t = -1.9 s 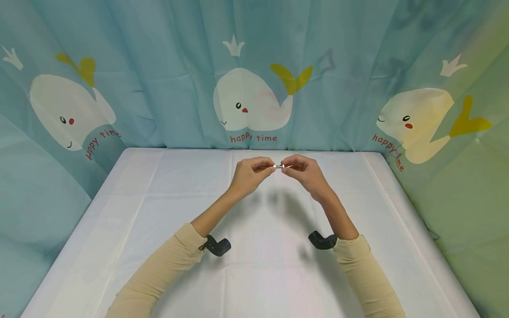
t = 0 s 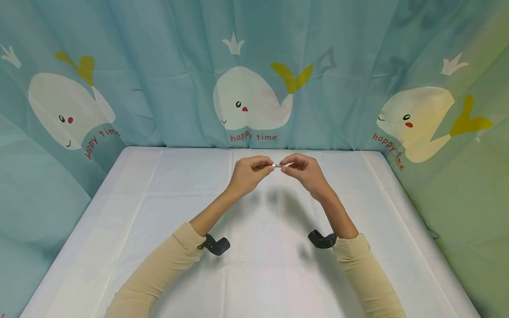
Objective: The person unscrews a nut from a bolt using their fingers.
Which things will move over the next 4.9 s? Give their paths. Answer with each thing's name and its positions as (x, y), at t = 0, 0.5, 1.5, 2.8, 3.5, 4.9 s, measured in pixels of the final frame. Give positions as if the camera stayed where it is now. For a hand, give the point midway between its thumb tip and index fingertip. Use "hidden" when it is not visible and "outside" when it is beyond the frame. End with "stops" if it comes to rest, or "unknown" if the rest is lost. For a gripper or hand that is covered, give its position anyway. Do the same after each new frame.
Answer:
silver metal bolt: (277, 165) (276, 165) (275, 165) (259, 185) (254, 196) (252, 200)
small metal nut: (282, 165) (281, 166) (281, 166) (281, 190) (278, 196) (274, 198)
left hand: (273, 167) (273, 166) (272, 167) (256, 187) (252, 197) (249, 201)
right hand: (281, 166) (281, 164) (280, 166) (281, 192) (278, 198) (275, 201)

